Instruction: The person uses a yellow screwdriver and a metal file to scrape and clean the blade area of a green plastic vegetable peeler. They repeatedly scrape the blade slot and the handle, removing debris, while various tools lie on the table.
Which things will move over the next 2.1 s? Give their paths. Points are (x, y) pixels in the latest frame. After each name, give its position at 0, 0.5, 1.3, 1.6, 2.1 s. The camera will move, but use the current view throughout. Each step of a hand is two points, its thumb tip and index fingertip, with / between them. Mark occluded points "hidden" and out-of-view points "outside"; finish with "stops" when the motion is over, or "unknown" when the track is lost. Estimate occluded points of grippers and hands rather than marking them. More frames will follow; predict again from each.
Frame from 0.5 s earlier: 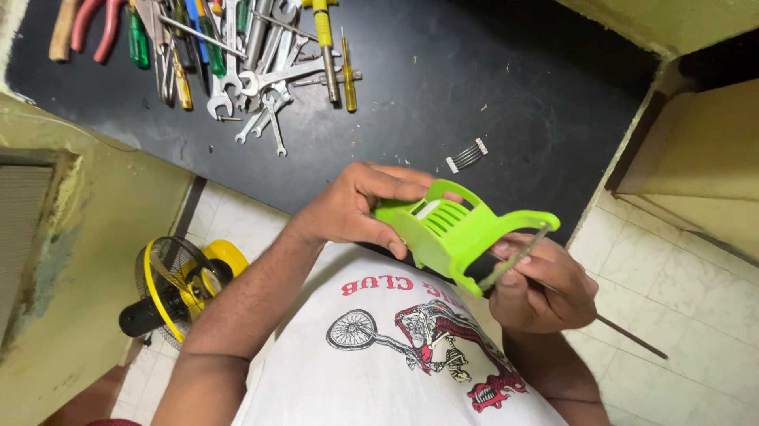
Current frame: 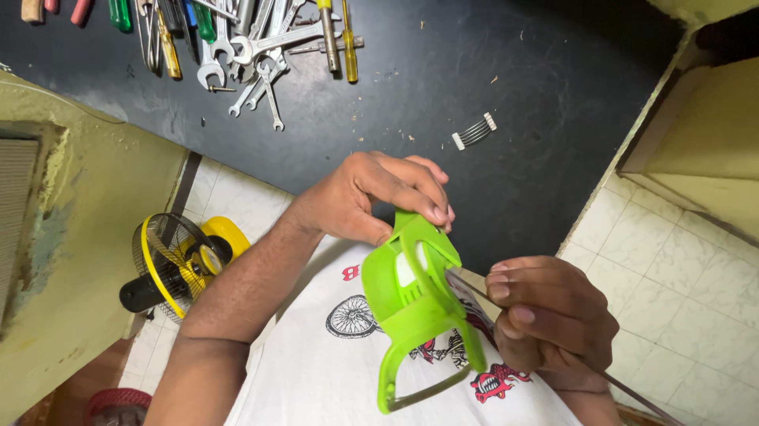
green plastic vegetable peeler: (415, 293) (409, 284) (425, 270) (436, 256) (489, 60)
long metal file: (563, 348) (544, 339) (538, 340) (534, 319) (578, 190)
left hand: (394, 253)/(432, 223) (396, 239)/(422, 218) (414, 221)/(439, 212) (418, 209)/(444, 200) (451, 86)/(456, 46)
right hand: (507, 319)/(519, 310) (484, 284)/(494, 285) (485, 288)/(497, 283) (495, 285)/(506, 277) (559, 175)/(562, 170)

